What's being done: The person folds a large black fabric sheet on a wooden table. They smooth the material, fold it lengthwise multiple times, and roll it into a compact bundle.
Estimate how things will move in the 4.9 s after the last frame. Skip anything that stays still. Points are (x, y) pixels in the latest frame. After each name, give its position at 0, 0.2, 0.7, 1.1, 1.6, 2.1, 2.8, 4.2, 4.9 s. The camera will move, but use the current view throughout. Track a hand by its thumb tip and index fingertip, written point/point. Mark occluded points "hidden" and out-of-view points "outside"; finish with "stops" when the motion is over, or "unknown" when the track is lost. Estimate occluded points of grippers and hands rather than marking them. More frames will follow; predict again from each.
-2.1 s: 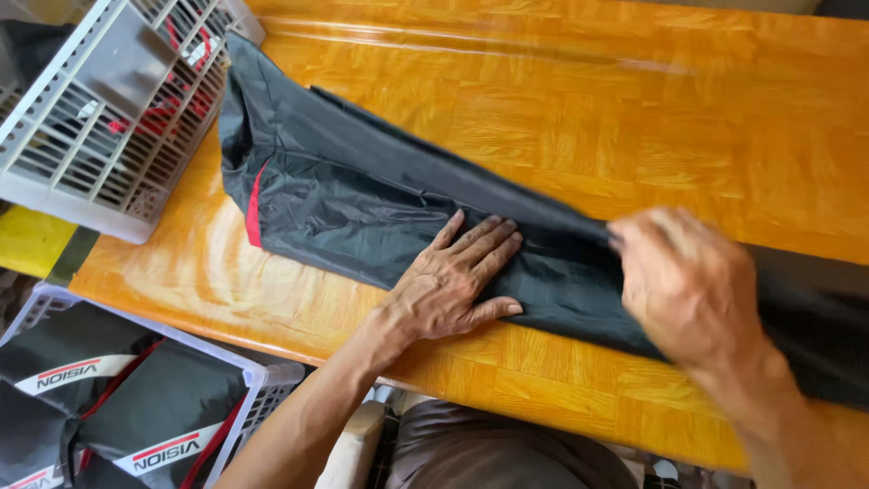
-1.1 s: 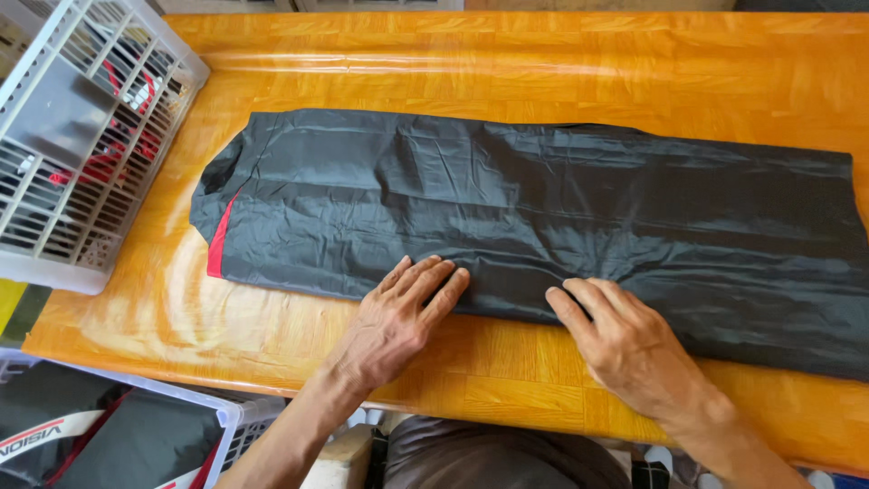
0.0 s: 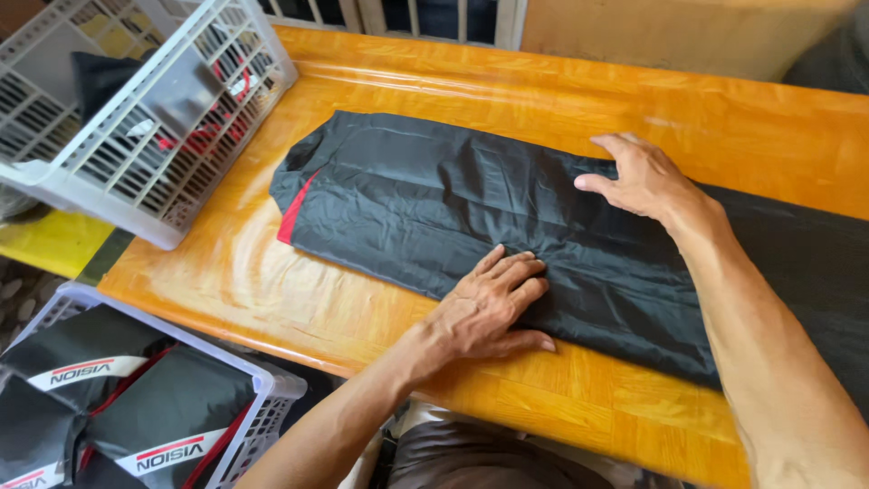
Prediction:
black fabric sheet with red trim: (563, 244) (553, 239) (563, 245) (557, 271) (568, 280) (551, 279) (535, 265) (537, 270) (575, 282)
left hand: (552, 352)/(544, 288) (557, 319)/(546, 281) (563, 308)/(563, 243) (559, 333)/(533, 297) (461, 318)/(450, 276) (416, 227)/(365, 233) (399, 222)/(372, 222) (424, 232)/(398, 208) (603, 354)/(622, 274)
right hand: (576, 187)/(594, 145) (560, 194)/(574, 156) (577, 212)/(600, 201) (565, 300)/(554, 287) (583, 311)/(555, 295) (569, 317)/(552, 315) (567, 305)/(556, 321) (557, 310)/(564, 329) (792, 370)/(744, 348)

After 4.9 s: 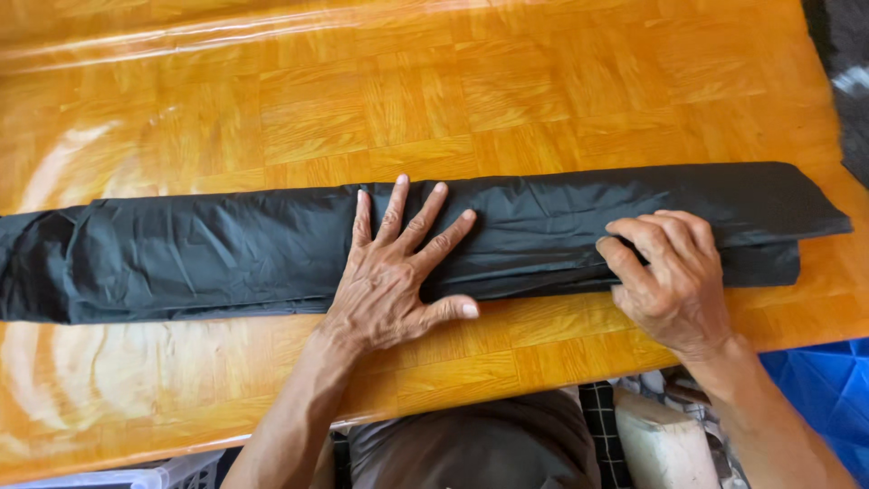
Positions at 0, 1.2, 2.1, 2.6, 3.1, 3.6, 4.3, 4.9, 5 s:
black fabric sheet with red trim: (428, 242) (436, 233) (430, 228) (443, 230) (432, 233) (428, 229) (424, 232) (426, 241) (430, 238)
left hand: (476, 313)/(471, 215) (458, 274)/(496, 232) (475, 256)/(490, 231) (464, 273)/(491, 250) (466, 276)/(491, 258) (483, 297)/(495, 256) (478, 286)/(494, 263) (467, 282)/(486, 267) (469, 284)/(486, 268)
right hand: (651, 252)/(607, 245) (786, 216)/(763, 200) (654, 236)/(661, 233) (798, 255)/(794, 226) (739, 206)/(768, 180) (736, 212)/(786, 170) (752, 215)/(794, 179) (660, 237)/(687, 171) (545, 252)/(544, 190)

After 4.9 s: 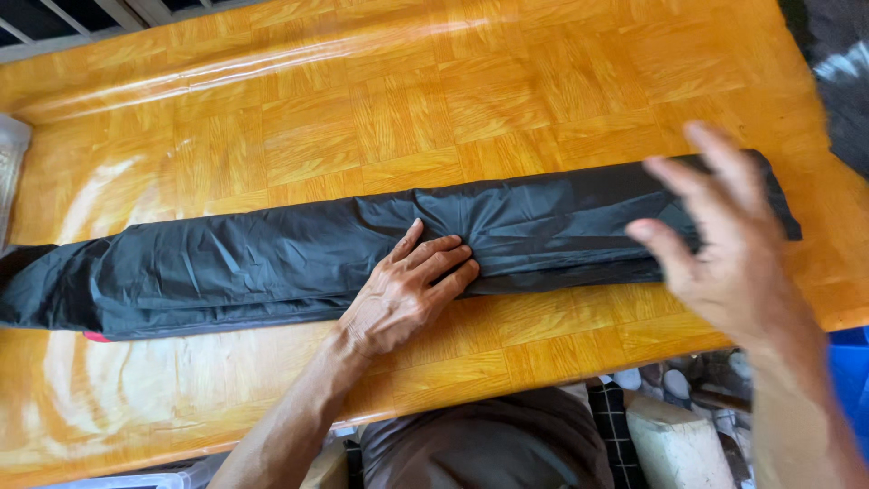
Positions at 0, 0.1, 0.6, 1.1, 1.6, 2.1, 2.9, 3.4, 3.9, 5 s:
black fabric sheet with red trim: (414, 244) (417, 241) (424, 251) (406, 249) (428, 246) (442, 240) (450, 249) (410, 257) (381, 262) (386, 262)
left hand: (455, 282)/(473, 266) (457, 283)/(472, 267) (471, 280)/(460, 255) (474, 284)/(451, 203) (517, 273)/(470, 200) (633, 269)/(643, 190) (524, 266)/(496, 190) (395, 286)/(360, 216) (352, 267)/(319, 213) (266, 268)/(210, 225)
right hand: (633, 228)/(654, 163) (527, 248)/(524, 190) (501, 269)/(533, 189) (576, 244)/(635, 177) (612, 229)/(663, 165) (610, 233)/(674, 165) (488, 239)/(504, 185) (474, 251)/(500, 182) (356, 260)/(340, 208) (283, 303)/(259, 249)

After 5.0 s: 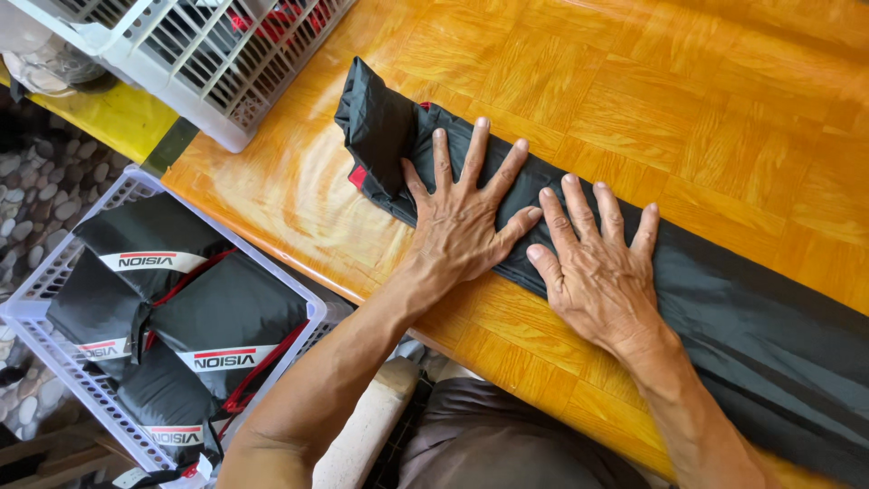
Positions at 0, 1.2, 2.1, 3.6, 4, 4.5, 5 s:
black fabric sheet with red trim: (672, 292) (690, 312) (682, 309) (645, 276) (653, 271) (645, 273) (634, 274)
left hand: (539, 212)/(522, 142) (519, 189)/(511, 137) (495, 153)/(455, 112) (380, 81)/(345, 59) (384, 65)/(339, 71) (387, 67)/(376, 35) (462, 156)/(450, 105)
right hand: (532, 253)/(545, 192) (527, 231)/(563, 172) (630, 282)/(667, 226) (424, 193)/(435, 135) stops

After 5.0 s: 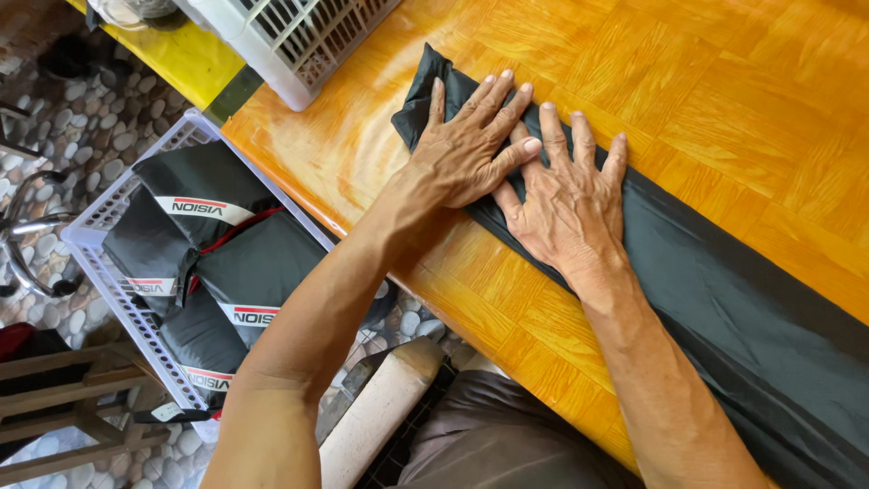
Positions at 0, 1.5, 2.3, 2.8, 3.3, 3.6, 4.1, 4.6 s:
black fabric sheet with red trim: (713, 306) (723, 310) (742, 337) (749, 341) (761, 366) (752, 346) (782, 359) (781, 362)
left hand: (537, 148)/(531, 89) (502, 137)/(529, 94) (517, 163)/(537, 104) (557, 163)/(563, 100) (610, 224)/(639, 163) (629, 244)/(641, 157) (773, 356)/(822, 284) (782, 376)/(832, 294)
right hand: (494, 181)/(515, 120) (488, 186)/(528, 120) (495, 210)/(563, 128) (557, 248)/(616, 169) (562, 251)/(641, 174) (651, 286)/(709, 221) (746, 338)/(822, 283) outside

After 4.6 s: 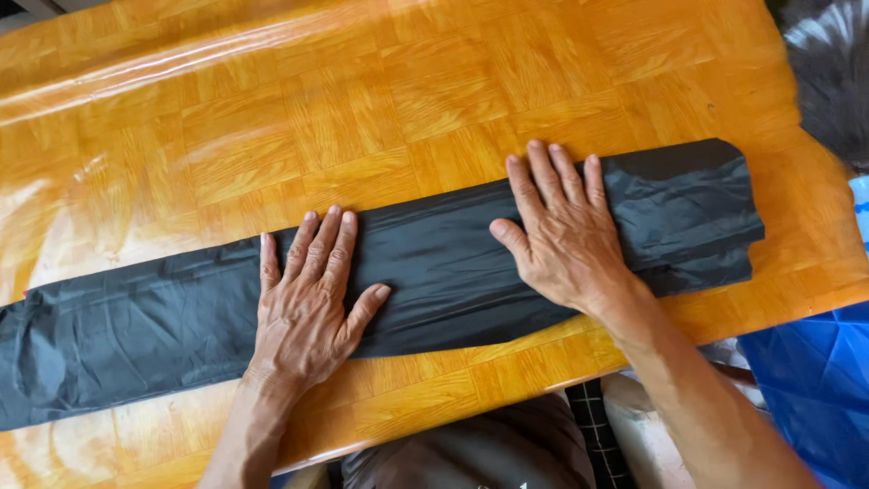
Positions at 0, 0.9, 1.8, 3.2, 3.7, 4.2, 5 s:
black fabric sheet with red trim: (380, 278) (436, 268) (379, 275) (399, 270) (378, 277) (413, 278) (414, 267)
left hand: (385, 288)/(352, 216) (534, 267)/(523, 186) (631, 268)/(641, 178) (464, 275)/(426, 196) (193, 293)/(97, 263) (321, 279)/(273, 215) (621, 263)/(623, 210)
right hand: (489, 227)/(506, 159) (593, 197)/(635, 132) (642, 175)/(667, 131) (601, 182)/(652, 113) unknown

